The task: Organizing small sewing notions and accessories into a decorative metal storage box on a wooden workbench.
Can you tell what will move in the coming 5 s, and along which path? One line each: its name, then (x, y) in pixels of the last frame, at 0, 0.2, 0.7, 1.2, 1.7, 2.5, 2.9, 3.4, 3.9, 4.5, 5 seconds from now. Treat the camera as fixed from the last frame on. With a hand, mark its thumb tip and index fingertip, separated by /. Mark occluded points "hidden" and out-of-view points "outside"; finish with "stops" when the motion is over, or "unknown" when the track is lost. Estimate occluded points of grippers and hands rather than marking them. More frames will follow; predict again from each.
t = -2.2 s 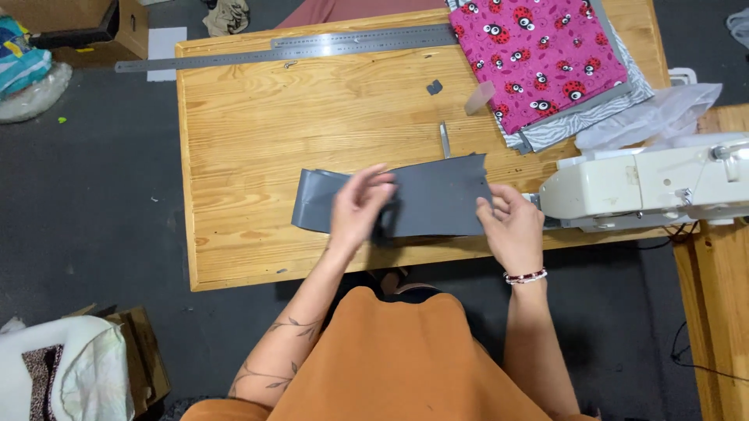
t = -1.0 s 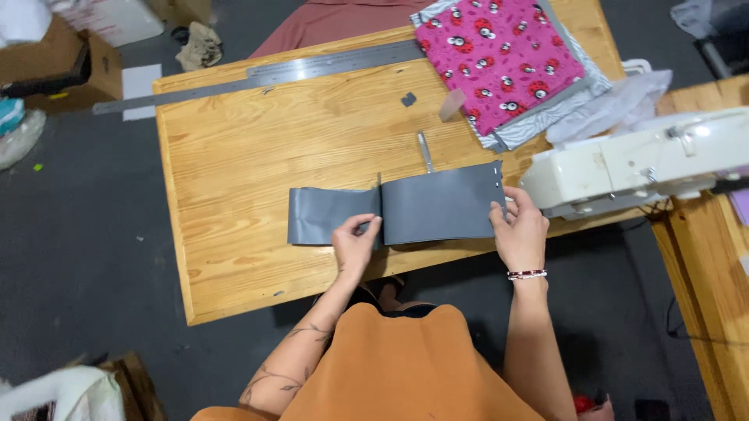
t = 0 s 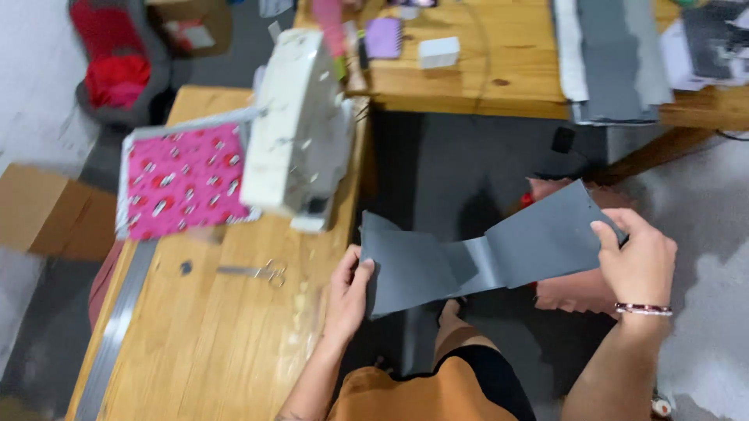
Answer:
long gray fabric strip: (474, 262) (543, 192) (674, 2) outside outside (608, 16) (612, 8) (610, 10) outside outside hidden
left hand: (370, 259)/(371, 272) (470, 145)/(471, 145) outside outside outside outside outside outside (629, 37)/(631, 3) (557, 183)/(541, 183) (458, 285)/(437, 284)
right hand: (597, 224)/(601, 217) (642, 188)/(646, 181) outside (660, 130)/(644, 138) (639, 97)/(630, 122) (615, 130)/(602, 148) (611, 143)/(607, 155) (614, 112)/(600, 130) (621, 115)/(624, 128) (560, 155)/(554, 155) (437, 246)/(431, 242)

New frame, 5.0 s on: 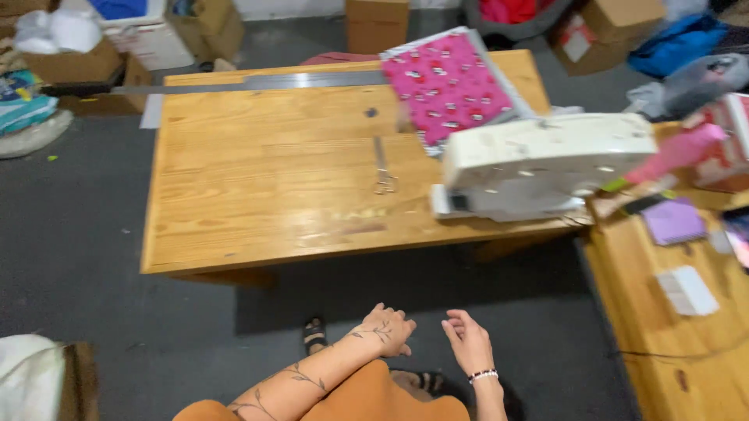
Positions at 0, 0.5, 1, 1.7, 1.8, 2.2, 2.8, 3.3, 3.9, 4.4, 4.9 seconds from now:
metal scissors: (382, 168) (382, 168) (383, 163) (416, 182) (419, 178) (426, 179) stops
small gray fabric scrap: (371, 112) (371, 112) (371, 112) (371, 112) (371, 112) (356, 134) (333, 168) (311, 199) (338, 203) (361, 207) (363, 204)
left hand: (411, 354)/(406, 331) (263, 308)/(269, 287) (308, 221)/(312, 211) (360, 115)/(356, 83) (371, 118)/(372, 85) (365, 187)/(382, 159) (299, 145)/(294, 119) (287, 185)/(288, 162) (283, 186)/(289, 169) (320, 156)/(314, 127) (355, 254)/(350, 252)
right hand: (445, 323)/(447, 317) (358, 235)/(359, 232) (379, 170)/(389, 161) (408, 183)/(410, 183) (411, 179)/(419, 178) (422, 185)/(430, 178) (320, 185)/(337, 164) (308, 194)/(309, 176) (340, 209)/(336, 210) (362, 203)/(360, 198) (363, 201)/(364, 196)

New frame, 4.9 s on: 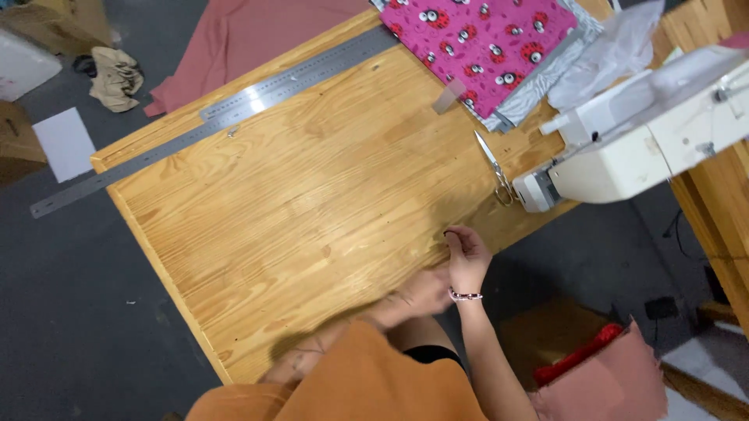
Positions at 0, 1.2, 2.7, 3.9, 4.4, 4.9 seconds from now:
small gray fabric scrap: (447, 235) hidden (379, 184) (388, 211) (390, 216) (386, 222)
small translucent plastic container: (449, 96) (449, 96) (428, 94) (348, 95) stops
left hand: (463, 293)/(454, 291) (299, 83)/(285, 76) (377, 180)/(374, 175) (385, 207)/(383, 203) (387, 212)/(384, 208) (385, 218)/(381, 213)
right hand: (450, 234)/(450, 228) (375, 84)/(374, 82) (415, 96)/(431, 86) (411, 108)/(429, 82) (412, 124)/(416, 108) (405, 116)/(412, 116)

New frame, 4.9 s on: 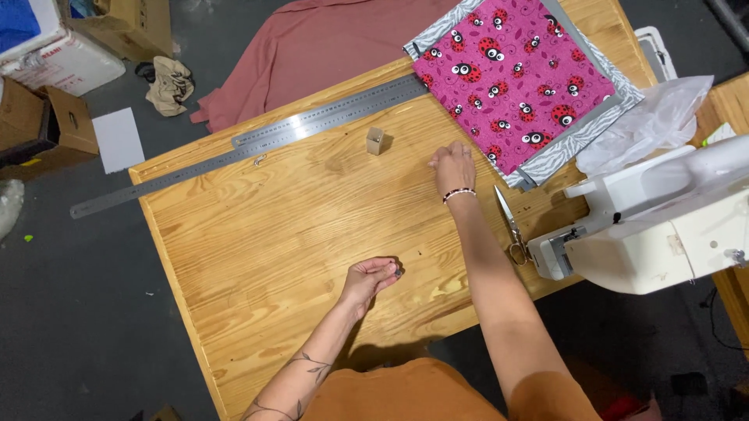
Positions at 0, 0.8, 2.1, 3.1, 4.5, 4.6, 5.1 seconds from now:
left hand: (397, 267)/(394, 261) (394, 275)/(395, 266) outside outside (487, 123)/(472, 135) (485, 122)/(469, 133) (496, 122)/(476, 129)
right hand: (431, 163)/(438, 164) (399, 274)/(393, 276) outside outside outside outside/(745, 45) (583, 57)/(588, 46)

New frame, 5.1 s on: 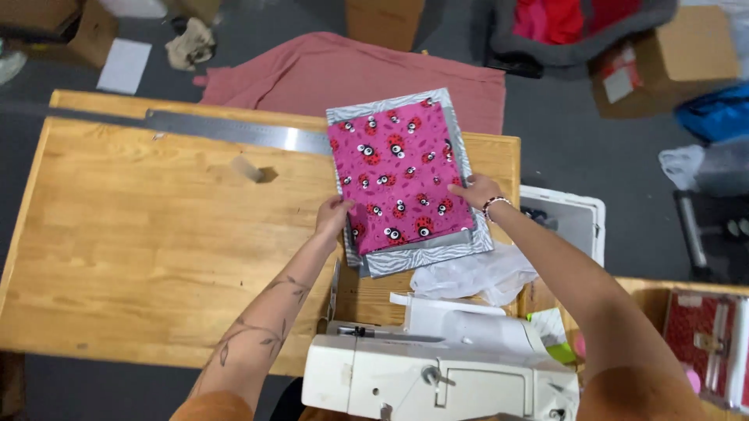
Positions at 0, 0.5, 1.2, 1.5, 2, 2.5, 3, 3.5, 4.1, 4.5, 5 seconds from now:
fabric stack with pink ladybug print: (401, 179) (404, 181) (405, 155) (369, 120) (36, 179) (86, 226) (65, 229) (78, 228) (44, 233) (75, 229) (67, 230)
left hand: (352, 201)/(344, 199) (350, 198)/(343, 200) (362, 167)/(349, 164) (315, 144)/(308, 137) outside/(1, 205) (52, 236)/(22, 215) (124, 229)/(126, 222) (15, 231)/(55, 235) (64, 228)/(94, 234) (80, 232)/(99, 236) (67, 236)/(91, 238)
right hand: (447, 186)/(467, 181) (445, 189)/(461, 187) (442, 162)/(460, 149) (433, 133)/(446, 119) (114, 193)/(141, 169) (160, 227)/(189, 211) (44, 298)/(65, 252) (191, 252)/(198, 238) (61, 278)/(74, 246) (135, 258)/(134, 253) (225, 268)/(222, 268)

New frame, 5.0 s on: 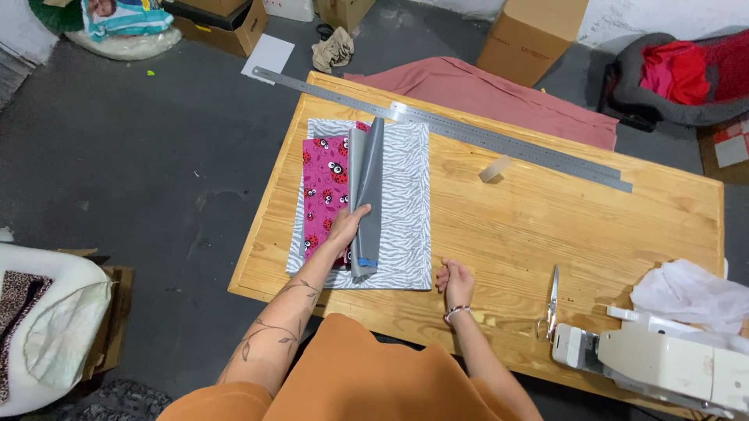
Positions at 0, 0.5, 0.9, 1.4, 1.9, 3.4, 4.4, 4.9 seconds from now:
small translucent plastic container: (494, 168) (494, 168) (494, 168) (494, 168) (494, 168) (492, 170) (401, 148) (401, 148)
fabric stack with pink ladybug print: (357, 202) (357, 205) (358, 210) (359, 206) (361, 205) (327, 133) stops
left hand: (370, 208)/(355, 213) (371, 207)/(355, 213) (392, 205)/(371, 212) (361, 204)/(359, 205) (320, 208)/(302, 206) (388, 217)/(386, 188) (345, 257)/(347, 244) (343, 245)/(333, 223)
right hand: (450, 263)/(443, 262) (446, 257)/(440, 255) (446, 257)/(439, 254) (442, 250)/(433, 251) (391, 231)/(412, 227) (471, 170)/(517, 176) (422, 136)/(409, 130) (411, 129)/(413, 136)

